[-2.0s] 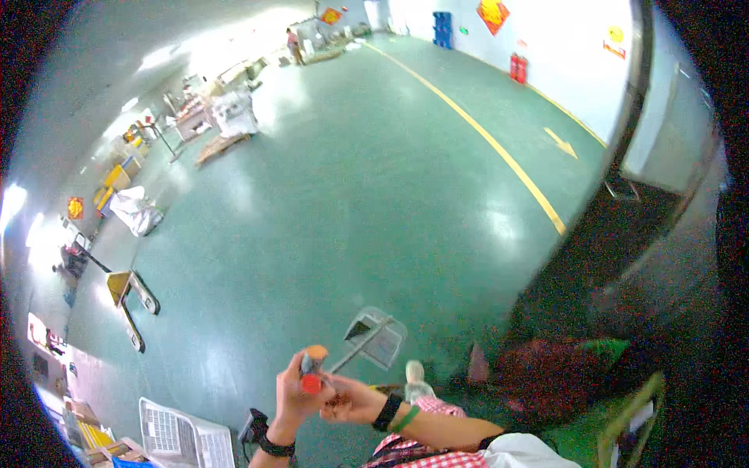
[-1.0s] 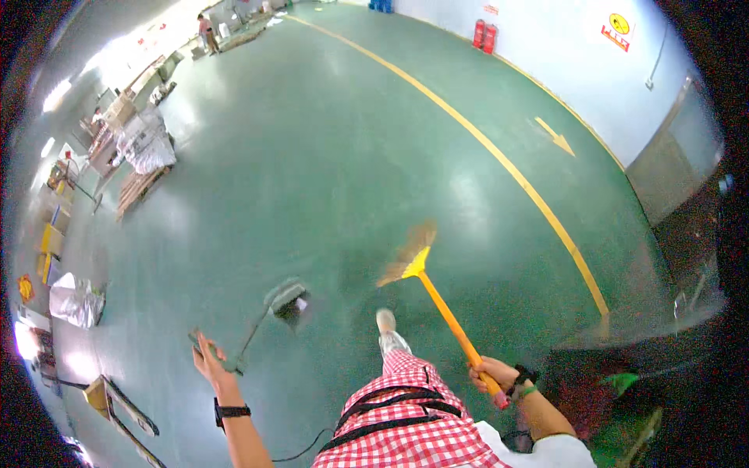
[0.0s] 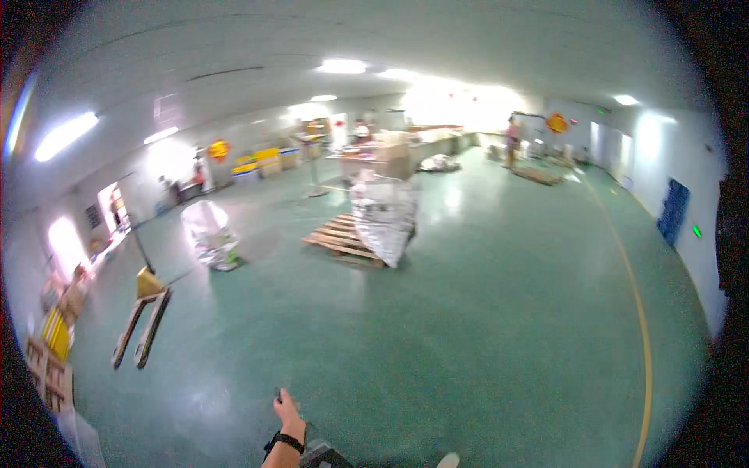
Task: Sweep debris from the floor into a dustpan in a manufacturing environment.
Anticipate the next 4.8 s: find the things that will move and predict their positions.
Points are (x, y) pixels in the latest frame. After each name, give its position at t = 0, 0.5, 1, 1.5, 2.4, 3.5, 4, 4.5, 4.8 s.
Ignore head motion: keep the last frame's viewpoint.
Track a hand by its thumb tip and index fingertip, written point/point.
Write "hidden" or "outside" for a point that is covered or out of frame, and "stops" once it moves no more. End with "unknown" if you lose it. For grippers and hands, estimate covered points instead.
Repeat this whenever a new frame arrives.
straw broom with orange handle: outside (545, 379) (546, 299) (512, 233) (440, 200) (472, 166) (479, 161) (472, 154) (475, 151)
grey long-handled dustpan: (322, 456) (424, 324) (461, 252) (458, 219) (447, 194) (440, 157) (443, 151) (450, 147) (455, 144)
left hand: (280, 392)/(283, 397) (388, 280)/(391, 285) (431, 215)/(432, 219) (432, 204)/(435, 208) (438, 184)/(439, 187) (432, 148)/(433, 148) (432, 139)/(432, 141) (441, 135)/(441, 136) (446, 132)/(446, 132)
right hand: outside (541, 334)/(541, 338) (547, 304)/(547, 307) (535, 243)/(536, 245) (456, 198)/(458, 201) (489, 163)/(489, 165) (478, 161)/(477, 160) (475, 153)/(475, 153) (477, 151)/(476, 150)

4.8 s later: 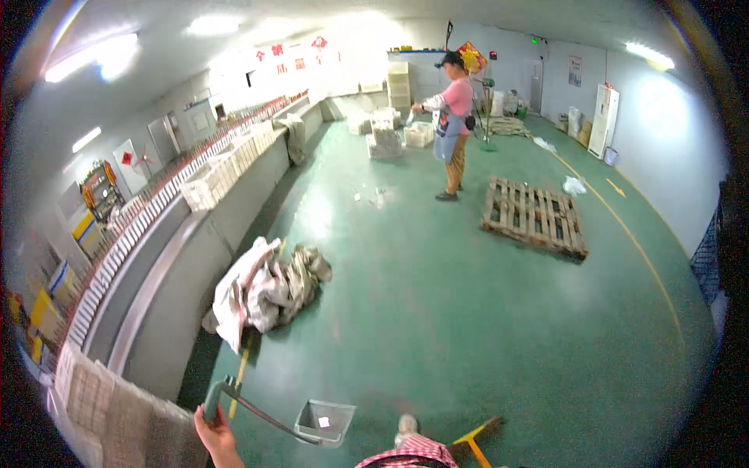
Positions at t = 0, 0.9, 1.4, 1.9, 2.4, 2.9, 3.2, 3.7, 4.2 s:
straw broom with orange handle: (475, 447) (403, 234) (383, 186) (360, 155) (335, 132) (335, 126) (336, 123) (330, 116) (332, 109)
grey long-handled dustpan: (312, 426) (313, 188) (316, 154) (311, 143) (305, 137) (304, 151) (307, 144) hidden hidden
left hand: (195, 411)/(200, 408) (279, 150)/(283, 149) (279, 135)/(281, 137) (281, 128)/(282, 129) (281, 127)/(281, 128) (284, 147)/(285, 148) (292, 140)/(289, 142) (295, 131)/(294, 133) (301, 115)/(301, 116)
right hand: (493, 461)/(494, 466) (421, 256)/(421, 257) (385, 189)/(386, 190) (363, 157)/(363, 157) (337, 136)/(338, 136) (342, 125)/(341, 127) (343, 121)/(342, 123) (335, 116)/(336, 115) (334, 109)/(334, 109)

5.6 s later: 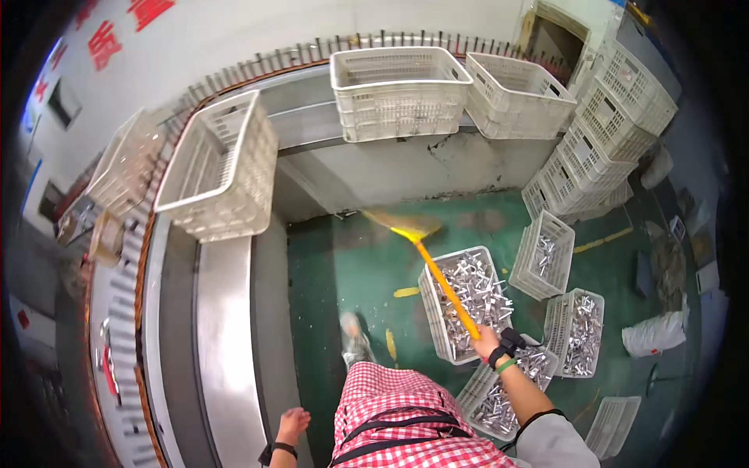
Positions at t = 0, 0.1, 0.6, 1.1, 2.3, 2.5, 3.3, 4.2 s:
straw broom with orange handle: (432, 266) (442, 245) (464, 214) (452, 221) (411, 229) (380, 233) (502, 218) (346, 266)
small chrome metal parts: (343, 214) (343, 214) (343, 214) (343, 214) (327, 251) (322, 259) (334, 254) (340, 414)
left hand: (300, 412)/(304, 412) (295, 358)/(298, 360) (342, 240)/(342, 242) (335, 219)/(336, 214) (330, 254)/(327, 255) (327, 264)/(323, 263) (341, 256)/(337, 259) (346, 409)/(341, 410)
right hand: (473, 340)/(471, 329) (475, 322)/(476, 312) (452, 260)/(458, 256) (427, 266)/(437, 265) (404, 284)/(413, 284) (391, 287)/(393, 287) (497, 246)/(503, 248) (414, 266)/(412, 267)

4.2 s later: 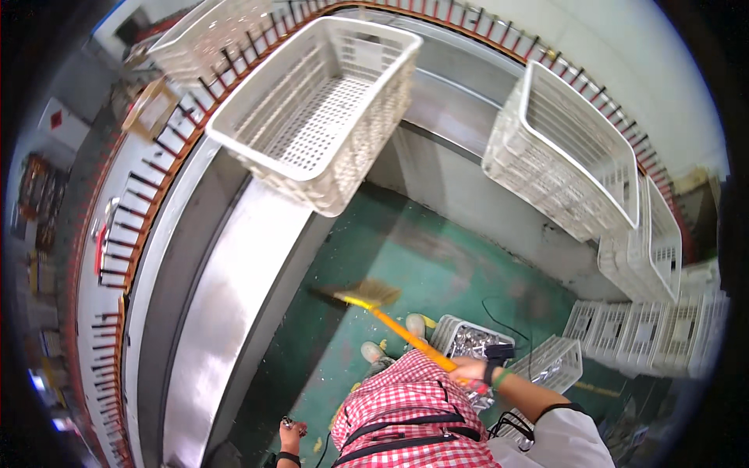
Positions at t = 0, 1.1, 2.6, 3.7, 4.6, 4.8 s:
straw broom with orange handle: (391, 323) hidden hidden (336, 322) (368, 220) (343, 239)
small chrome metal parts: (290, 424) (261, 449) (238, 426) hidden (222, 364) (202, 303)
left hand: (298, 423)/(294, 421) (252, 443)/(261, 438) (232, 410)/(220, 412) (379, 451)/(388, 449) (241, 360)/(244, 362) (221, 304)/(223, 308)
right hand: (450, 378)/(448, 375) (405, 224)/(393, 216) (334, 304)/(341, 306) (370, 342)/(374, 343) (412, 259)/(414, 259) (383, 277)/(384, 277)

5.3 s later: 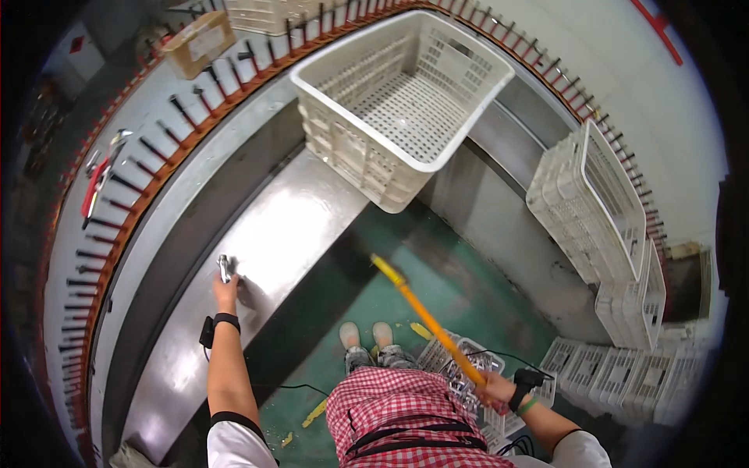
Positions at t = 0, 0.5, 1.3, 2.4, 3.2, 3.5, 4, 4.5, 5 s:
straw broom with orange handle: (417, 305) (387, 284) (392, 292) (299, 419) (243, 467) outside outside outside outside
small chrome metal parts: (225, 269) (232, 227) stops
left hand: (235, 277)/(225, 274) (226, 276)/(207, 275) (325, 427)/(304, 425) outside outside outside outside outside outside
right hand: (474, 391)/(469, 381) (403, 348)/(408, 338) (443, 350)/(441, 342) (355, 465)/(351, 446) outside outside/(312, 462) outside outside outside

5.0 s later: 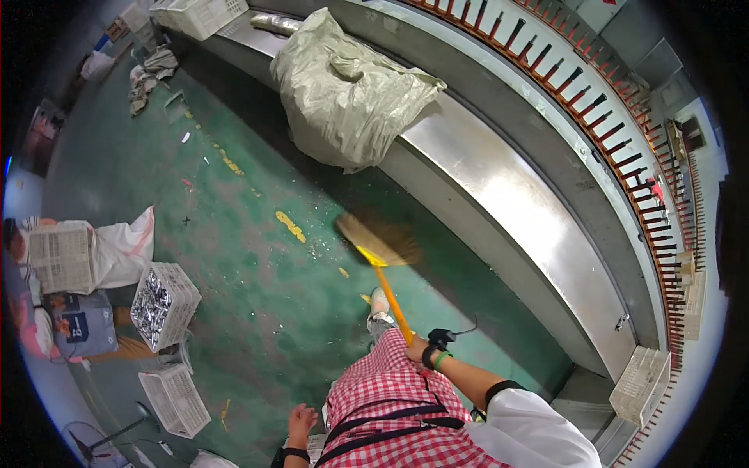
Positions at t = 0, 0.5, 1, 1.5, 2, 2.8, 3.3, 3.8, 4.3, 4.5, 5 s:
straw broom with orange handle: (385, 284) (388, 231) (328, 223) (296, 235) (350, 289) (504, 351) (417, 275) (234, 174) (203, 171) (233, 180) (214, 164)
large grey-green woven sack: (346, 94) (346, 94) (346, 94) (346, 94) (346, 94) (346, 94) (346, 94) (346, 94) (346, 94) (330, 173) (419, 268)
left hand: (306, 410)/(305, 406) (277, 378)/(274, 373) (213, 369)/(214, 365) (206, 333)/(209, 330) (204, 330)/(207, 325) (249, 356)/(248, 349) (254, 340)/(256, 338) (250, 209)/(248, 213) (187, 203)/(192, 205) (196, 223)/(203, 224) (174, 219)/(180, 219)
right hand: (408, 348)/(413, 340) (397, 293)/(399, 290) (364, 314)/(367, 300) (332, 346)/(337, 323) (331, 359)/(336, 362) (465, 431)/(468, 426) (402, 356)/(409, 351) (346, 180)/(350, 189) (301, 139)/(313, 121) (321, 221)/(324, 217) (462, 329)/(470, 331)

